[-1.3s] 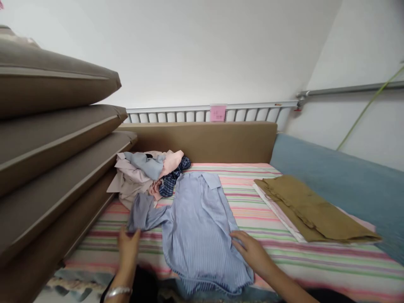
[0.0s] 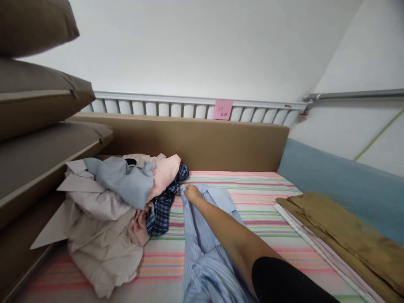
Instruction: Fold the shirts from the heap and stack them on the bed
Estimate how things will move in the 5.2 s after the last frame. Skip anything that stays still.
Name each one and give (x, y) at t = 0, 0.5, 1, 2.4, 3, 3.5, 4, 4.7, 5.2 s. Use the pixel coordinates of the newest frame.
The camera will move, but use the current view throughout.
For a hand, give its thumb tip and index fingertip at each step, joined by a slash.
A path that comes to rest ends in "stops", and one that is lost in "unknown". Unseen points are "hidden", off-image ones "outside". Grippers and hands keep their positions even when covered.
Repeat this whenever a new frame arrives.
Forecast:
light blue striped shirt: (208, 248) (218, 255) (231, 277) outside outside outside outside outside (261, 302)
left hand: (212, 263)/(213, 267) (192, 190)/(188, 197) outside outside outside outside outside outside outside/(164, 302)
right hand: (186, 191)/(184, 192) (198, 189)/(198, 190) (225, 229)/(220, 223) (294, 299)/(268, 263) (261, 270)/(254, 256) (258, 225)/(254, 227) (319, 211)/(310, 213) (393, 252)/(353, 240) outside

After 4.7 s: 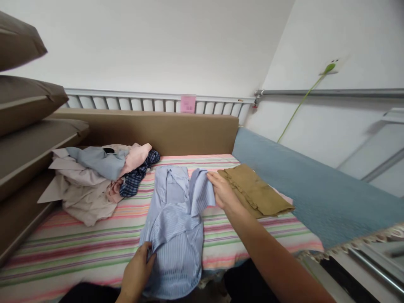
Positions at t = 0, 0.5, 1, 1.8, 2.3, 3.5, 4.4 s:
light blue striped shirt: (175, 227) (175, 214) (174, 223) (174, 220) (173, 214) (178, 219) (172, 223)
left hand: (152, 253)/(152, 247) (126, 229)/(126, 222) (178, 242)/(177, 231) (184, 236)/(186, 239) (187, 216)/(189, 219) (172, 204)/(173, 207) (158, 216)/(154, 207)
right hand: (207, 175)/(205, 175) (150, 222)/(145, 217) (197, 201)/(198, 199) (186, 190)/(185, 189) unknown

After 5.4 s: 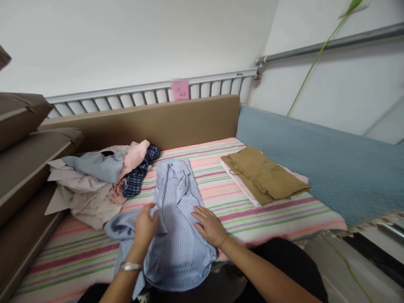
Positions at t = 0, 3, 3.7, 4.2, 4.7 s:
light blue striped shirt: (177, 221) (174, 203) (180, 208) (177, 208) (176, 210)
right hand: (196, 223)/(191, 214) (170, 147)/(170, 146) (182, 158)/(181, 157) (185, 182)/(190, 186) (192, 185)/(192, 186)

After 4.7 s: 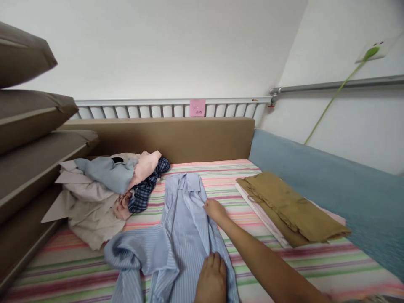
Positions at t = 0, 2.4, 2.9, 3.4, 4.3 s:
light blue striped shirt: (186, 236) (178, 226) (171, 237) (159, 256) (179, 249)
left hand: (220, 271)/(222, 257) (167, 234)/(165, 234) unknown
right hand: (206, 206)/(205, 208) (163, 185)/(165, 179) outside (123, 230)/(123, 229) (197, 159)/(198, 156)

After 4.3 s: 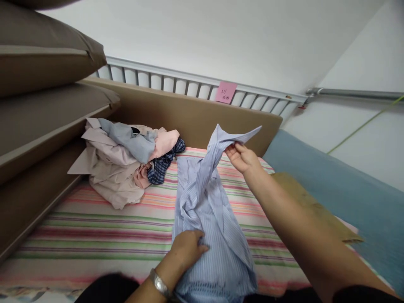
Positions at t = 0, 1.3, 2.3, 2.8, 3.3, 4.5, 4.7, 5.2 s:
light blue striped shirt: (205, 223) (209, 223) (230, 235) (231, 235) (222, 232) stops
left hand: (207, 247)/(205, 235) (194, 210)/(195, 202) (239, 212)/(229, 205) (220, 221)/(217, 227) (208, 220)/(208, 222) (211, 217)/(213, 220) (207, 212)/(212, 212) (220, 222)/(215, 219)

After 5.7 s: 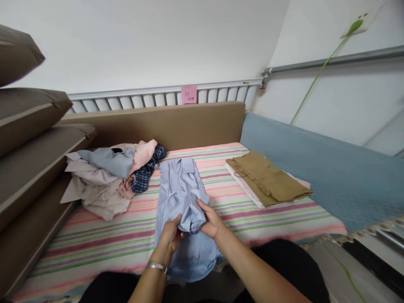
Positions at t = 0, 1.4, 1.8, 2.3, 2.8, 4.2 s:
left hand: (184, 213)/(182, 215) (182, 205)/(183, 208) (177, 203)/(180, 206) (176, 232)/(174, 226) (167, 235)/(173, 231) (191, 161)/(193, 163)
right hand: (195, 200)/(188, 200) (195, 221)/(188, 213) (203, 214)/(197, 217) (199, 163)/(200, 165) (195, 140)/(194, 142) (211, 158)/(202, 158)

